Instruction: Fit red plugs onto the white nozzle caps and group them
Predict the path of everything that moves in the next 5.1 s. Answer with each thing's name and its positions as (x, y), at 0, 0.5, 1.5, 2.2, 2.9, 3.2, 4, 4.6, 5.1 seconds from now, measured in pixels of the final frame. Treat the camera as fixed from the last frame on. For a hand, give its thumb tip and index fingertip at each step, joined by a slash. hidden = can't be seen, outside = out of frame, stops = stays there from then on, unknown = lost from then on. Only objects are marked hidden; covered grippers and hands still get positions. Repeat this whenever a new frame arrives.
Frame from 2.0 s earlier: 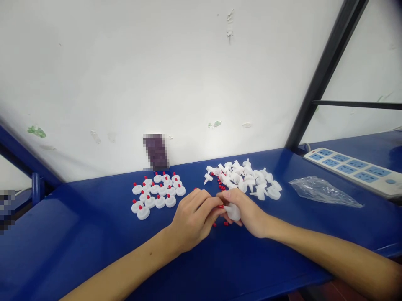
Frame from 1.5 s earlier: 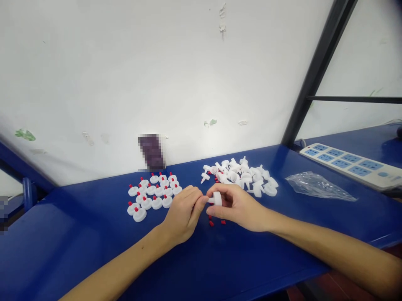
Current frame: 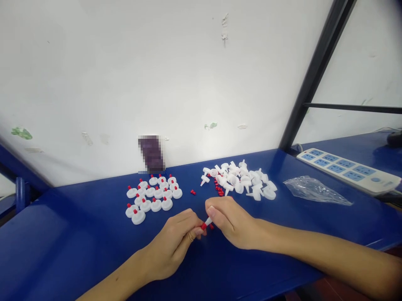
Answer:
white nozzle cap: (209, 220) (207, 232) (205, 227) (207, 226) (213, 229) (204, 226) (201, 225) hidden hidden
small red plug: (203, 227) (204, 239) (201, 234) (202, 233) (200, 233) hidden hidden hidden hidden
left hand: (198, 228)/(202, 242) (199, 243)/(196, 254) (198, 239)/(195, 250) (200, 239)/(199, 253) (198, 235)/(195, 249) (198, 238)/(192, 248) (191, 235)/(189, 240) (186, 225)/(192, 210) (212, 246)/(220, 213)
right hand: (207, 209)/(221, 222) (205, 220)/(216, 232) (203, 217)/(213, 230) (203, 217)/(215, 230) (203, 249)/(212, 228) (194, 234)/(209, 228) (192, 230)/(202, 226) (193, 229)/(199, 229) (201, 233)/(204, 236)

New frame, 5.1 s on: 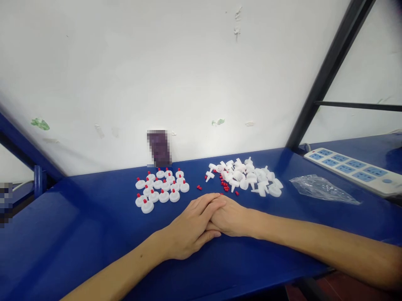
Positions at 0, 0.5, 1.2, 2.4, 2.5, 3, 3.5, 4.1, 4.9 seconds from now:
white nozzle cap: hidden hidden hidden (220, 182) (215, 195) (214, 208) (216, 209) (228, 219) (227, 237)
small red plug: hidden hidden hidden (201, 208) (203, 209) (200, 208) (205, 202) (218, 208) hidden
left hand: (219, 233)/(228, 204) (216, 240)/(220, 197) (198, 209)/(206, 201) (204, 209)/(206, 208) (205, 211)/(207, 211) (202, 210)/(206, 209) (199, 208)/(206, 209) (201, 216)/(207, 214) (226, 252)/(222, 231)
right hand: (207, 223)/(210, 226) (203, 219)/(208, 222) (212, 190)/(223, 201) (218, 183)/(220, 189) (213, 198)/(216, 200) (210, 218)/(209, 211) (207, 219)/(198, 203) (213, 224)/(217, 214) (219, 238)/(226, 234)

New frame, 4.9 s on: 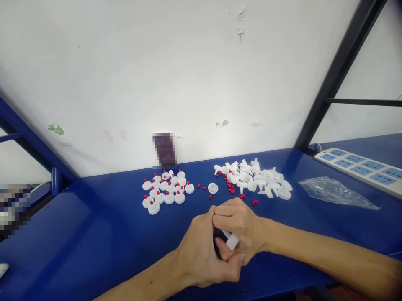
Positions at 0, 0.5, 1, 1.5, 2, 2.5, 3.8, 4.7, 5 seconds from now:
white nozzle cap: (232, 241) (220, 216) (202, 206) (194, 199) stops
small red plug: hidden hidden (206, 199) hidden hidden hidden hidden (193, 194) (193, 194)
white nozzle cap: (213, 188) (213, 188) (213, 188) (219, 182) (238, 172) (215, 202) (227, 221) (244, 225) (242, 224)
small red plug: hidden hidden hidden hidden hidden (208, 204) (213, 218) (225, 219) (224, 227)
left hand: (232, 256)/(227, 235) (227, 226)/(223, 214) (201, 211)/(202, 205) (197, 187)/(197, 185) (201, 185)/(200, 187) (206, 207)/(208, 207) (207, 219)/(210, 214) (221, 242)/(214, 225) (243, 260)/(217, 235)
right hand: (224, 241)/(231, 238) (209, 218)/(216, 209) (220, 192)/(220, 186) (220, 182)/(222, 184) (230, 177)/(230, 179) (220, 199)/(224, 204) (218, 242)/(212, 230) (224, 233)/(230, 231) (225, 237)/(229, 240)

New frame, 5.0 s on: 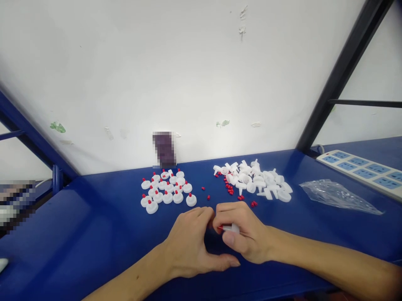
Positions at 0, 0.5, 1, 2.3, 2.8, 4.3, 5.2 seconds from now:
white nozzle cap: (233, 228) (238, 240) (226, 219) hidden hidden (173, 199) (173, 199)
small red plug: (220, 229) hidden hidden hidden hidden (172, 194) (172, 194)
white nozzle cap: hidden hidden hidden (230, 178) (221, 180) (224, 184) (227, 179)
left hand: (238, 263)/(213, 237) (236, 246)/(236, 245) (219, 232)/(225, 214) (197, 204)/(197, 195) (187, 195)/(186, 187) (202, 218)/(218, 207) (202, 213)/(214, 206)
right hand: (220, 240)/(226, 242) (222, 242)/(236, 250) (211, 224)/(206, 203) (231, 180)/(229, 176) (224, 185)/(219, 177) (228, 190)/(217, 178) (223, 188)/(223, 191)

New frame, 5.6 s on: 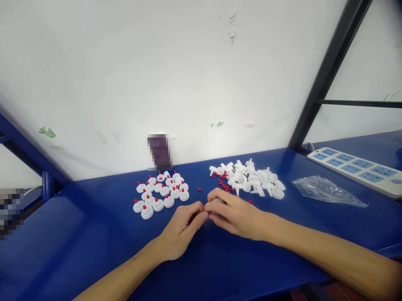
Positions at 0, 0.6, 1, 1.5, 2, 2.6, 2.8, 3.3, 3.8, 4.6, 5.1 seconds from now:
white nozzle cap: (222, 190) (220, 214) (221, 217) (225, 230) (226, 232) (228, 231) (226, 237) (225, 240) (211, 218) (191, 201) (191, 201)
small red plug: (203, 209) (207, 212) (209, 218) (216, 223) hidden hidden hidden hidden (210, 211) (190, 196) (190, 196)
left hand: (208, 212)/(203, 226) (207, 214)/(210, 221) (203, 220)/(213, 214) (208, 222)/(217, 221) (210, 226)/(216, 232) (239, 267)/(219, 233) (250, 278)/(227, 239) (245, 270)/(224, 233) (216, 221)/(217, 215) (163, 168)/(162, 167) (168, 173)/(170, 171)
right hand: (213, 214)/(207, 215) (219, 225)/(214, 212) (213, 230)/(215, 214) (220, 241)/(220, 228) (222, 239)/(224, 231) (217, 234)/(228, 237) (219, 238)/(227, 241) (218, 238)/(222, 238) (208, 228)/(207, 208) (221, 196)/(223, 197) (188, 177)/(174, 180)

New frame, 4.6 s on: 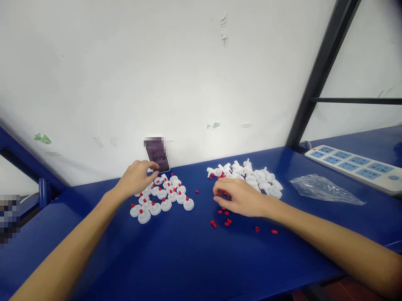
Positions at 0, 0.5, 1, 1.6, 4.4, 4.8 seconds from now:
white nozzle cap: (210, 171) (210, 171) (210, 171) (210, 171) (203, 179) (211, 217)
left hand: (160, 172)/(160, 171) (166, 176)/(167, 174) (169, 176)/(173, 176) unknown
right hand: (218, 199)/(220, 200) (185, 180)/(172, 183) (187, 184)/(178, 182) (212, 167)/(211, 165) (198, 189)/(196, 174) (205, 221)/(199, 208)

